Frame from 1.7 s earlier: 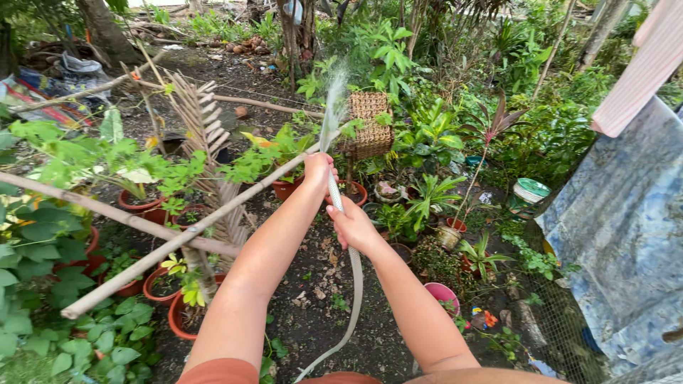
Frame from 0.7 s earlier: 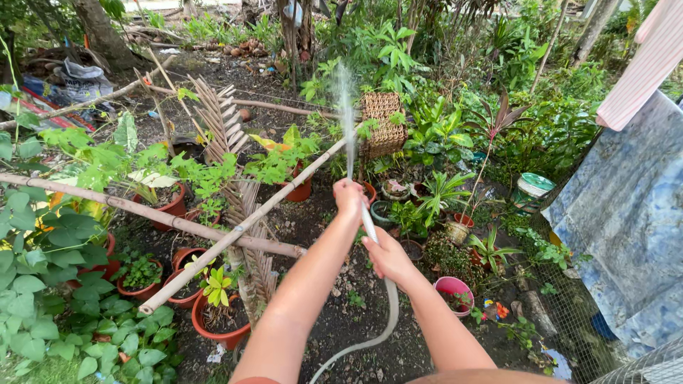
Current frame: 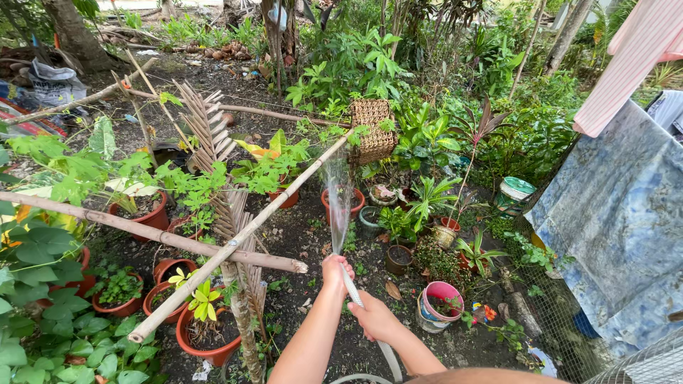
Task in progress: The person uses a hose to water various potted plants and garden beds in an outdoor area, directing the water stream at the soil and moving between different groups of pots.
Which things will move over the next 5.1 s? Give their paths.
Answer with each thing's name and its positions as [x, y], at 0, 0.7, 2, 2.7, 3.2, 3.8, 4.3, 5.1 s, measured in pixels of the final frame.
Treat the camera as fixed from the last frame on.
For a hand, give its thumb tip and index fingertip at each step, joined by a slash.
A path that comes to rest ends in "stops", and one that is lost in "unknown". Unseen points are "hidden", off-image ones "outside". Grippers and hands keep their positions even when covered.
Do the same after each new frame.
light grey garden hose: [352, 290] [345, 289] [329, 283] [333, 240] [299, 188] [279, 199] [270, 205] [267, 212]
left hand: [343, 255]/[340, 258] [334, 254]/[330, 256] [317, 248]/[314, 248] [324, 201]/[325, 204] [293, 144]/[295, 147] [278, 156]/[275, 161] [270, 165]/[268, 168] [266, 170]/[266, 173]
right hand: [351, 305]/[351, 304] [343, 302]/[342, 300] [326, 296]/[329, 296] [329, 253]/[327, 242] [293, 200]/[291, 193] [271, 211]/[269, 206] [261, 219]/[260, 216] [256, 229]/[256, 226]

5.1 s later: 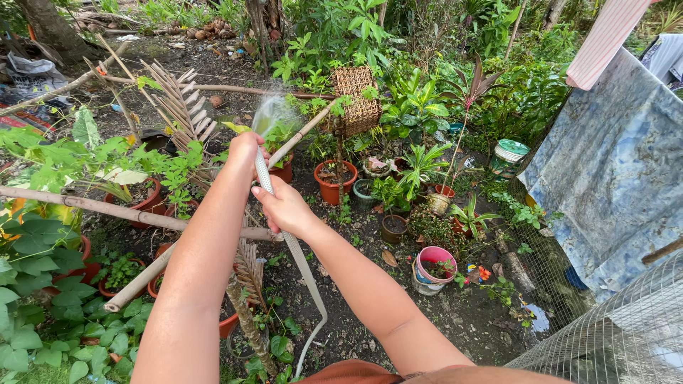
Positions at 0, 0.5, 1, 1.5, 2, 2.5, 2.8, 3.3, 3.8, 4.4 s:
light grey garden hose: [264, 177] [267, 193] [270, 213] [319, 276] [338, 298] [336, 290] [335, 290] [336, 283] [339, 287] [347, 299]
left hand: [259, 138]/[259, 141] [261, 154]/[263, 159] [259, 171]/[262, 175] [292, 241]/[289, 236] [310, 259]/[309, 258] [314, 255]/[309, 253] [315, 254]/[314, 254] [318, 247]/[314, 246] [316, 254]/[310, 252] [325, 263]/[316, 258]
right hand: [255, 189]/[255, 188] [258, 207]/[256, 204] [266, 231]/[258, 219] [323, 296]/[314, 288] [343, 318]/[336, 311] [338, 308]/[332, 286] [336, 309]/[329, 285] [335, 302]/[330, 290] [340, 304]/[334, 291] [349, 319]/[342, 304]

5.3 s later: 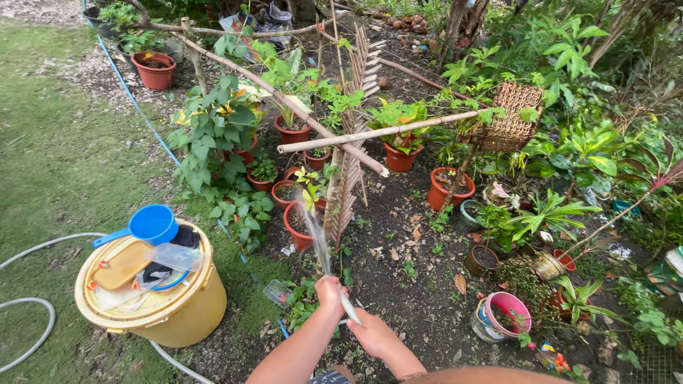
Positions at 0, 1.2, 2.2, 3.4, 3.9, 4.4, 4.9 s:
light grey garden hose: [350, 310] outside outside [246, 380] outside outside outside
left hand: [336, 277]/[333, 276] [356, 346]/[354, 352] [277, 372]/[274, 375] [244, 320]/[241, 308] [260, 331]/[257, 319] [267, 358]/[266, 349] [294, 383]/[289, 370]
right hand: [350, 322]/[351, 316] outside outside outside outside outside outside

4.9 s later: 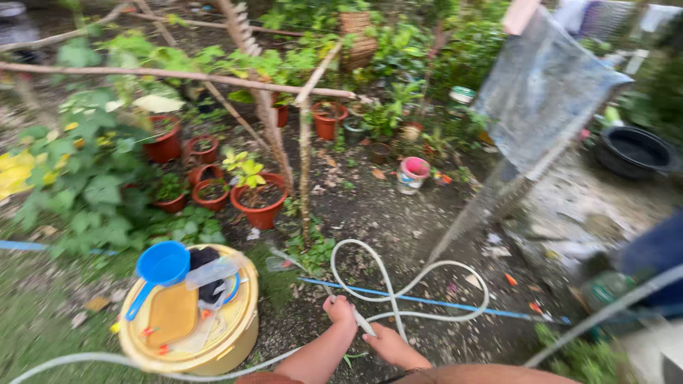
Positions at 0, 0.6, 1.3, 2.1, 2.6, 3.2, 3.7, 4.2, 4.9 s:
light grey garden hose: [364, 324] outside outside [501, 343] [495, 332] [504, 319] [493, 313] [498, 325] [491, 327]
left hand: [342, 292]/[329, 290] outside/[538, 373] outside [541, 349]/[556, 344] [539, 338]/[556, 338] [551, 329]/[560, 328] [534, 321]/[536, 317] [543, 336]/[559, 332] [536, 340]/[543, 338]
right hand: [365, 336]/[365, 332] outside outside [491, 331]/[483, 336] [482, 315]/[478, 320] [490, 303]/[484, 307] [480, 298]/[475, 301] [485, 308]/[481, 310] [481, 308]/[475, 311]

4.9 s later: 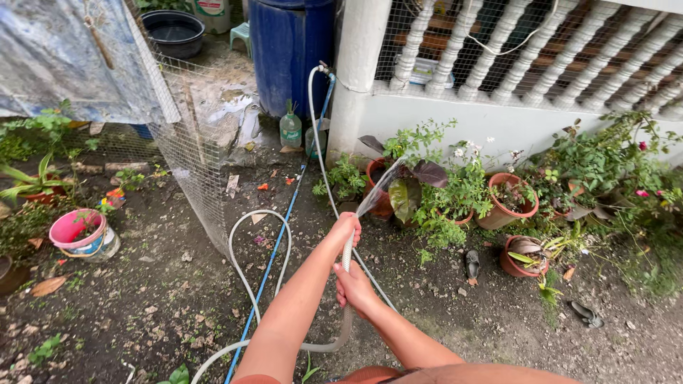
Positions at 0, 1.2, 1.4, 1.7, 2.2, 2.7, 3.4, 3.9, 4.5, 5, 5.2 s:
light grey garden hose: [346, 258] [340, 262] [343, 273] [361, 287] [423, 308] [474, 320] [496, 343] [493, 358] [497, 363] [501, 366] [506, 362]
left hand: [358, 225]/[356, 218] [349, 232]/[347, 236] [351, 240]/[350, 245] [369, 255]/[366, 257] [419, 268]/[416, 269] [449, 270]/[448, 268] [467, 290]/[469, 293] [461, 307]/[464, 309] [471, 314]/[471, 320] [479, 318]/[478, 322] [483, 314]/[482, 318]
right hand: [336, 265]/[335, 270] [332, 270]/[336, 279] [336, 282]/[337, 289] [355, 299]/[355, 304] [425, 326]/[423, 328] [490, 342]/[490, 348] [523, 370]/[517, 376] outside outside outside outside

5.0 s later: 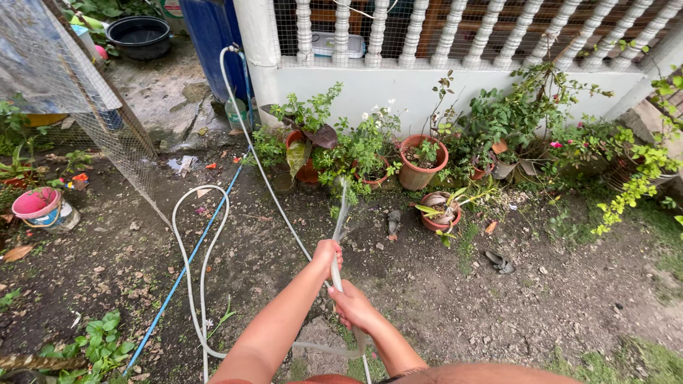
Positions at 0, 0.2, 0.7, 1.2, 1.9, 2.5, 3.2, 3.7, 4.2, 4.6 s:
light grey garden hose: [336, 278] [341, 275] [341, 273] [340, 274] [354, 270] [340, 257] [323, 262] [350, 249] [363, 244] [361, 240]
left hand: [339, 247]/[337, 249] [343, 243]/[341, 246] [344, 241]/[342, 244] [342, 244]/[341, 246] [358, 237]/[357, 237] [344, 224]/[344, 227] [327, 228]/[325, 232] [363, 216]/[360, 219] [378, 211]/[376, 215] [376, 206]/[375, 210]
right hand: [331, 288]/[333, 296] [336, 284]/[338, 292] [336, 282]/[340, 293] [335, 284]/[337, 293] [348, 280]/[350, 288] [334, 265]/[337, 275] [318, 273]/[319, 280] [342, 259]/[342, 267] [354, 254]/[352, 258] [352, 250]/[349, 252]

